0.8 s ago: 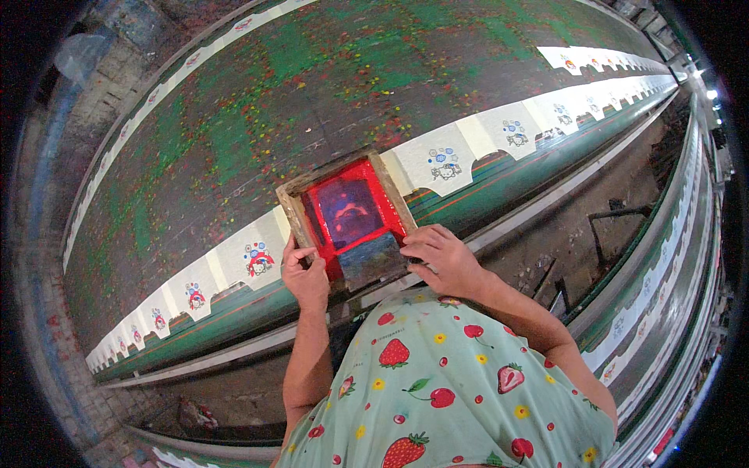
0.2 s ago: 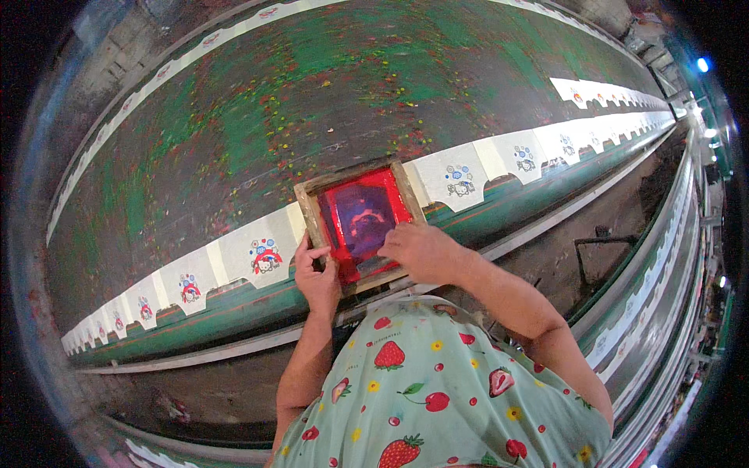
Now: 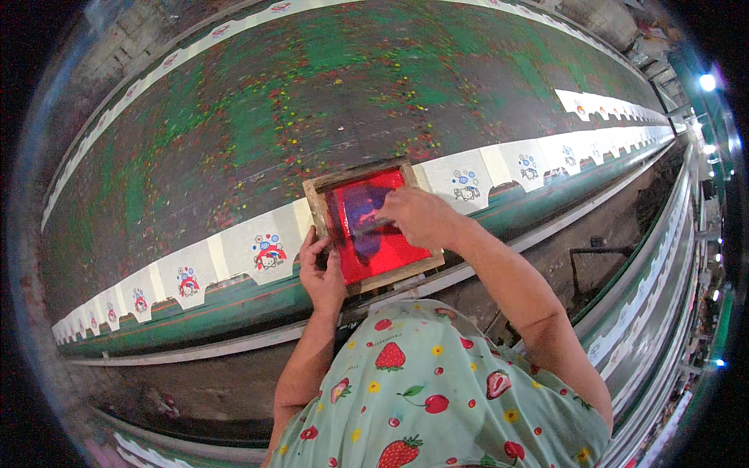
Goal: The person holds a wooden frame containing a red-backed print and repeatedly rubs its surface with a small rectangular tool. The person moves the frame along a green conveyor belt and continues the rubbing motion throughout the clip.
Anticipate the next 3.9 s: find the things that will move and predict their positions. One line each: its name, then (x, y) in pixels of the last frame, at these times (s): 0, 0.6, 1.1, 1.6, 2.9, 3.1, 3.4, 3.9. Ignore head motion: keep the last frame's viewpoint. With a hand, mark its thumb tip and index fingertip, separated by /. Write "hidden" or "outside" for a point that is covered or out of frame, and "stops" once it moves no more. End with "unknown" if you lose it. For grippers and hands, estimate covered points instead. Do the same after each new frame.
wooden screen-printing frame with red mesh: (373, 227) (371, 226) (371, 222) (425, 201) (451, 197) (452, 196) (459, 197) (462, 196)
small rectangular squeegee: (371, 225) (373, 238) (383, 270) (446, 249) (472, 237) (472, 236) (471, 196) (464, 184)
left hand: (335, 252)/(328, 240) (338, 253)/(333, 243) (334, 260)/(332, 242) (387, 238)/(387, 228) (421, 229)/(422, 221) (422, 229)/(423, 222) (427, 231)/(430, 220) (434, 228)/(437, 219)
right hand: (398, 225)/(382, 217) (401, 244)/(381, 231) (401, 290)/(390, 271) (476, 247)/(479, 229) (489, 250)/(480, 235) (489, 245)/(480, 233) (492, 199)/(476, 191) (486, 191)/(468, 179)

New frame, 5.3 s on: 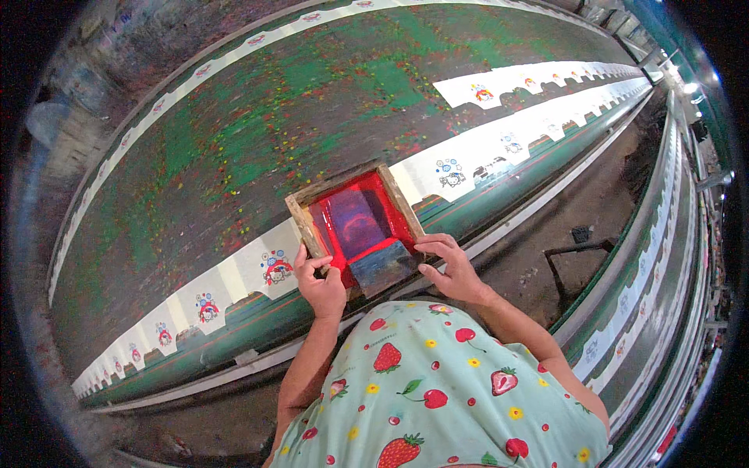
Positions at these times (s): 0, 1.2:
right hand: (420, 269)/(417, 248) (406, 270)/(388, 260)

